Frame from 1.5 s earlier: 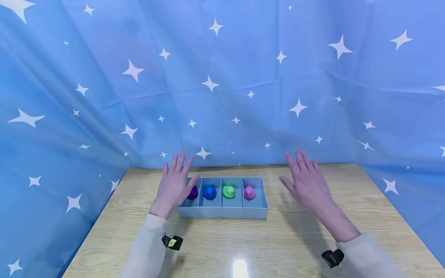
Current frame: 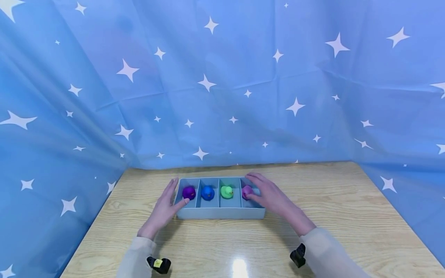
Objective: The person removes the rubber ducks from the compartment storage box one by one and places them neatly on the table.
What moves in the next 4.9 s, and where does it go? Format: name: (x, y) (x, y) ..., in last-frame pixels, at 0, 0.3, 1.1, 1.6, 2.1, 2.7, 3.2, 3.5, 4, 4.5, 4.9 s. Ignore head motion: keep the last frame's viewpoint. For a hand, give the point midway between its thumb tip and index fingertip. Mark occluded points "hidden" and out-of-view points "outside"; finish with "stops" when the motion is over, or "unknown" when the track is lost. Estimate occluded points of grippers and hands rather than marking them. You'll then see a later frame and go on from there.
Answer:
pink rubber duck: (247, 192) (247, 192) (247, 192) (247, 192) (247, 195) (247, 196) (249, 192) (256, 185) (267, 182) (273, 186) (279, 193)
right hand: (251, 186) (249, 190) (249, 192) (250, 195) (251, 197) (249, 196) (252, 193) (259, 186) (271, 182) (278, 187) (282, 194)

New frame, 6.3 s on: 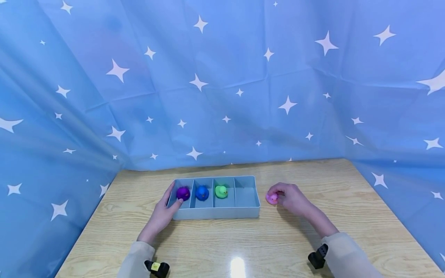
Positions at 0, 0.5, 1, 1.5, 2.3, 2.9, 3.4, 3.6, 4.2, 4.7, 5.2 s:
right hand: (279, 199) (278, 195) (275, 184) (255, 183) (222, 183) (224, 188) (225, 189) (226, 191) (225, 196) (223, 197) (221, 196)

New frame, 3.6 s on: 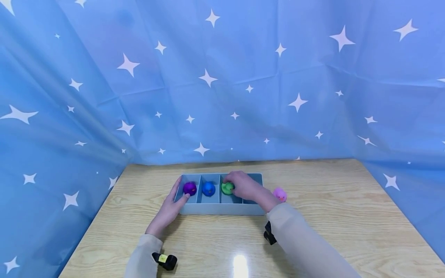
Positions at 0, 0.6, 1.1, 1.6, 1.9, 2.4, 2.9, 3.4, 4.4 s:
green rubber duck: (227, 188) (227, 190) (226, 191) (226, 190) (227, 187) (231, 185) (247, 181) (269, 179) (295, 194)
right hand: (233, 188) (231, 192) (230, 193) (227, 192) (228, 189) (232, 187) (250, 181) (273, 179) (301, 194)

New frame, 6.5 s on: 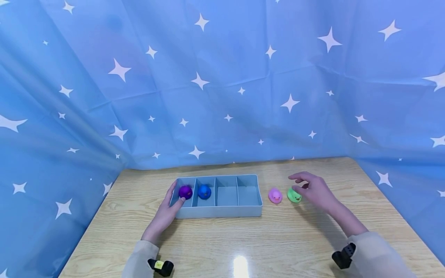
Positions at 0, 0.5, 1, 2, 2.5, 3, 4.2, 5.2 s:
right hand: (297, 183) (277, 182) (254, 184) (227, 189) (217, 190) (205, 191) stops

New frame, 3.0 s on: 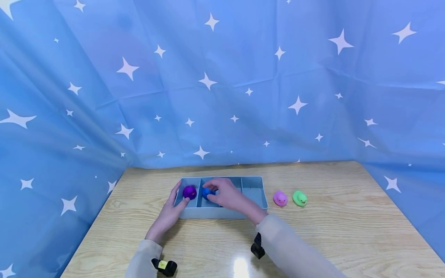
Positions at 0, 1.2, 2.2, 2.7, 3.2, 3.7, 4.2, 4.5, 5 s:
blue rubber duck: (208, 193) (207, 192) (207, 193) (207, 192) (207, 192) (226, 186) (255, 183) (268, 183) (283, 183)
right hand: (210, 192) (210, 191) (210, 193) (209, 192) (210, 192) (230, 186) (259, 184) (274, 184) (289, 185)

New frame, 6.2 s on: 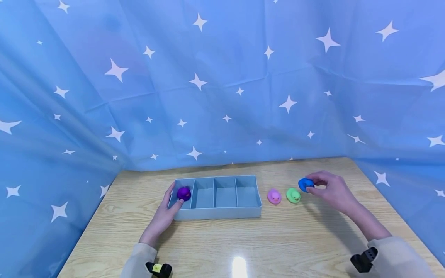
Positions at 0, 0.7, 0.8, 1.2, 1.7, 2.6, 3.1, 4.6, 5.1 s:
blue rubber duck: (306, 185) (312, 193) stops
right hand: (313, 185) (318, 195) (318, 195) (318, 195) (319, 196) (310, 186) (290, 180) (201, 186) (188, 188)

